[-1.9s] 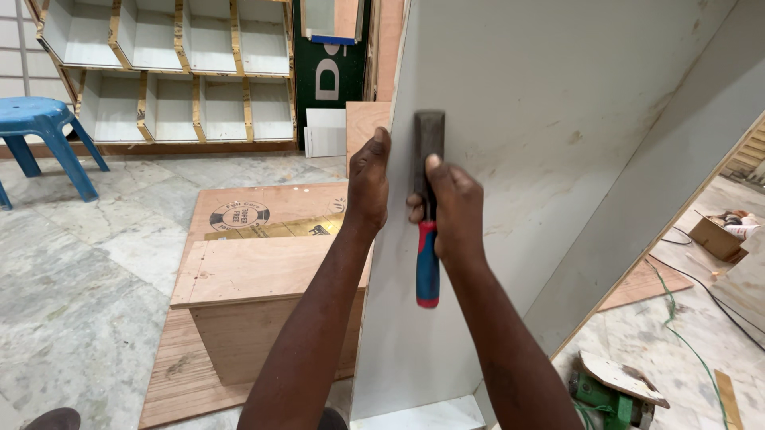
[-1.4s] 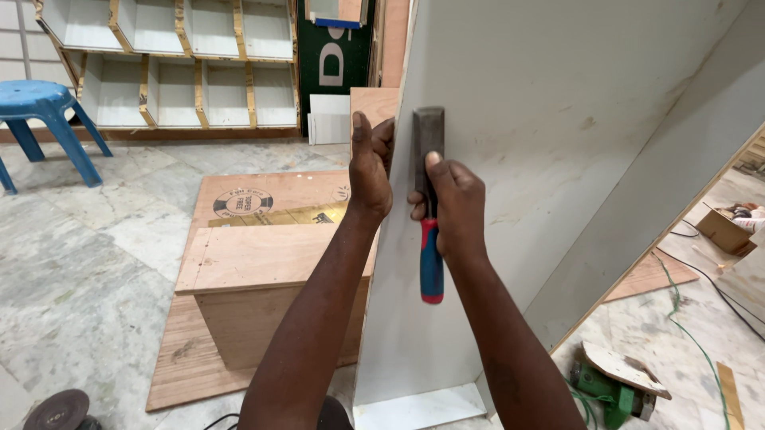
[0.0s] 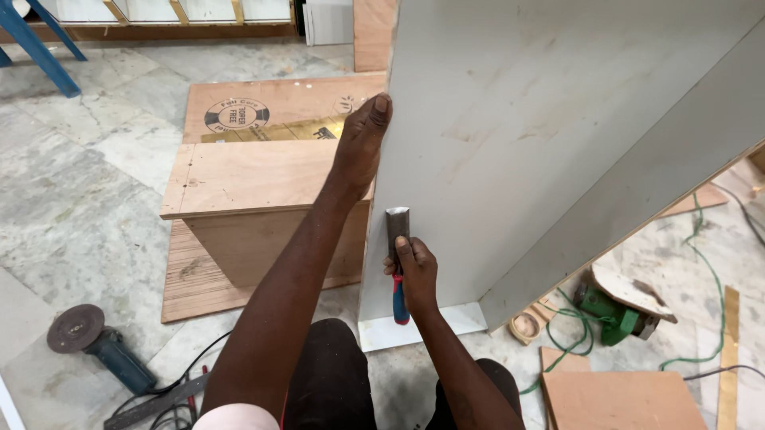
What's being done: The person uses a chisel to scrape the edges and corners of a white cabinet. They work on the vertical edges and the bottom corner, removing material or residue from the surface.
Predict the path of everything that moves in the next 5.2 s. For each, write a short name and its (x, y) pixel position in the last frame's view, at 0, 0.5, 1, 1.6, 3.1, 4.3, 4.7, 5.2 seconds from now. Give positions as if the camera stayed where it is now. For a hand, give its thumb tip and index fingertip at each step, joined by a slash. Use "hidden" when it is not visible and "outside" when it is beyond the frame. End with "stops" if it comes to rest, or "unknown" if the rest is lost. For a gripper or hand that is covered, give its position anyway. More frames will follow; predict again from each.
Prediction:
chisel with red and blue handle: (398, 265) (391, 239) (389, 228) (389, 235) (394, 215) (394, 202) (392, 196) (393, 191)
left hand: (381, 95)/(405, 118) (382, 99)/(394, 131) (381, 95)/(402, 124) (382, 93)/(395, 129) (324, 105)/(409, 121) (328, 105)/(410, 120) (329, 108)/(409, 125) (329, 111)/(410, 128)
right hand: (402, 233)/(393, 251) (394, 205)/(386, 225) (395, 195)/(384, 215) (394, 198)/(384, 220) (403, 172)/(389, 195) (400, 165)/(388, 189) (401, 160)/(388, 183) (403, 155)/(386, 176)

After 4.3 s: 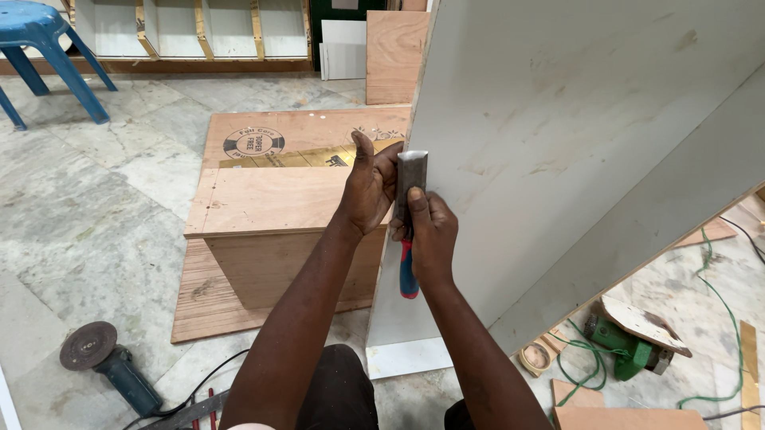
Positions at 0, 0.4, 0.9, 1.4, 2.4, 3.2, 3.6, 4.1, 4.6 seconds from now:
chisel with red and blue handle: (410, 225) (409, 219) (409, 214) (405, 218) (401, 216) (403, 203) (400, 207) (400, 208) (408, 194)
left hand: (351, 133)/(426, 148) (352, 136)/(425, 152) (352, 138)/(426, 155) (379, 146)/(424, 141) (376, 143)/(424, 148) (375, 143)/(432, 165) (375, 144)/(431, 166) (391, 145)/(432, 148) (386, 142)/(429, 167)
right hand: (417, 190)/(404, 212) (417, 185)/(404, 206) (420, 180)/(403, 200) (419, 180)/(402, 201) (417, 175)/(399, 196) (425, 165)/(402, 185) (423, 165)/(398, 184) (425, 165)/(401, 180) (430, 151)/(404, 166)

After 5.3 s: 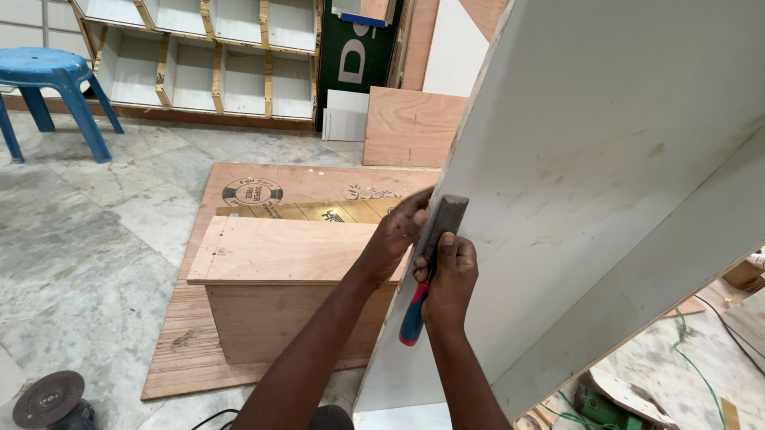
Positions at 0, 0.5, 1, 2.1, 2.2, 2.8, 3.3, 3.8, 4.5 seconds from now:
chisel with red and blue handle: (429, 271) (434, 283) outside (417, 304) (418, 299) (416, 289) (415, 275) (409, 273) (415, 271)
left hand: (423, 210)/(439, 189) (433, 207)/(435, 199) (432, 206)/(431, 199) (418, 255)/(419, 221) (418, 251)/(419, 222) (417, 242)/(421, 226) (416, 241)/(423, 225) (417, 228)/(423, 208) (418, 222)/(425, 212)
right hand: (452, 231)/(437, 245) (435, 257)/(451, 254) outside (408, 324)/(422, 307) (408, 320)/(419, 305) (406, 311)/(417, 297) (402, 299)/(412, 287) (399, 294)/(409, 286) (405, 293)/(415, 284)

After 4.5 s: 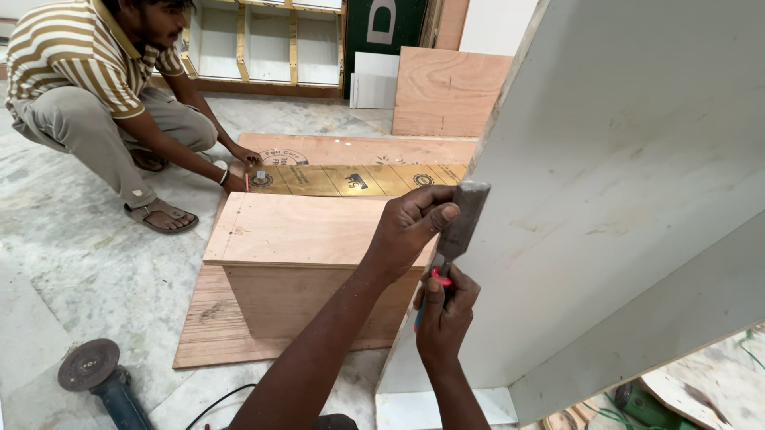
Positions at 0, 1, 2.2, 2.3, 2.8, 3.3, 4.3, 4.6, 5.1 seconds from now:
chisel with red and blue handle: (446, 260) (448, 252) (455, 247) (456, 247) (461, 238) (458, 244) (456, 243) (458, 235) (457, 242)
left hand: (451, 207)/(460, 194) (462, 196)/(470, 170) (469, 182)/(473, 182) (472, 183)/(473, 184) (470, 182)/(470, 190) (469, 181)/(476, 159) (470, 175)/(480, 151) (471, 175)/(481, 157) (473, 176)/(481, 158)
right hand: (433, 284)/(445, 273) (435, 273)/(446, 265) (441, 270)/(452, 260) stops

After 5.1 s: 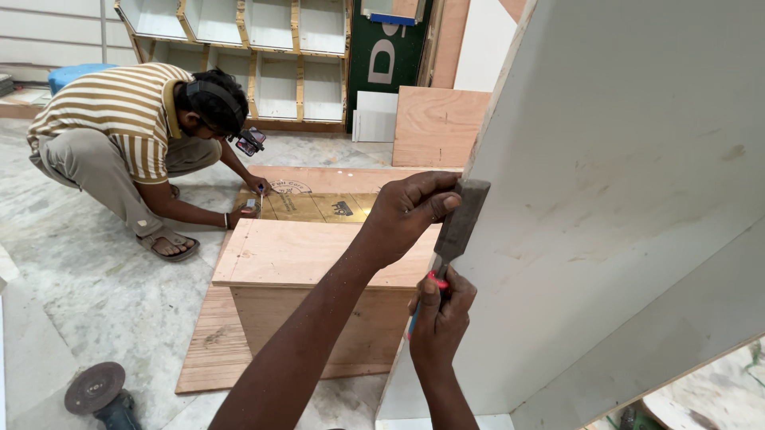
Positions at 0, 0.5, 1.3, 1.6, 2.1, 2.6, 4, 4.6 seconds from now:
chisel with red and blue handle: (445, 260) (441, 260) (444, 258) (442, 256) (443, 256) (442, 258) (453, 234) (456, 234)
left hand: (454, 198)/(462, 181) (453, 196)/(462, 181) (454, 193)/(461, 180) (454, 195)/(462, 183) (452, 196)/(460, 187) (456, 196)/(463, 185) (472, 174)/(476, 135) (470, 161)/(476, 131)
right hand: (429, 284)/(441, 273) (429, 280)/(441, 269) (430, 278)/(442, 268) (429, 276)/(440, 267) (429, 277)/(441, 269) (429, 276)/(440, 266) (442, 257)/(454, 248) (443, 259)/(454, 250)

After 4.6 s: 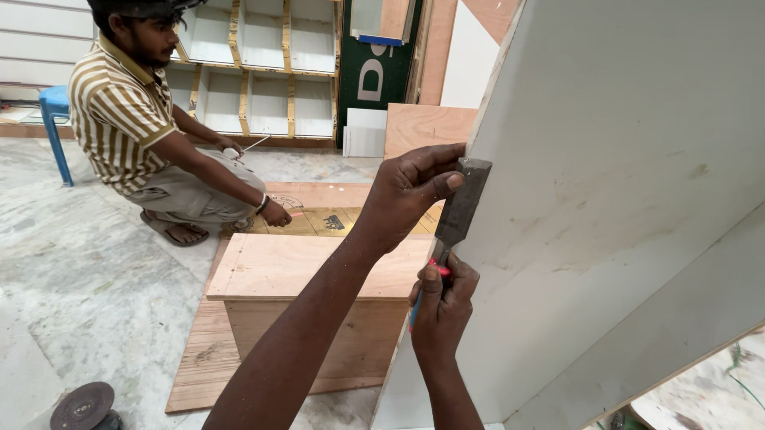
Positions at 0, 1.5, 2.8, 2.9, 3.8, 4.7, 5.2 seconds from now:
chisel with red and blue handle: (445, 246) (446, 244) (447, 234) (447, 238) (453, 224) (458, 211) (458, 213)
right hand: (432, 270)/(443, 261) (435, 262)/(446, 256) (435, 253)/(444, 248) (433, 257)/(445, 249) (440, 246)/(452, 237) (443, 234)/(453, 228) (445, 230)/(456, 225)

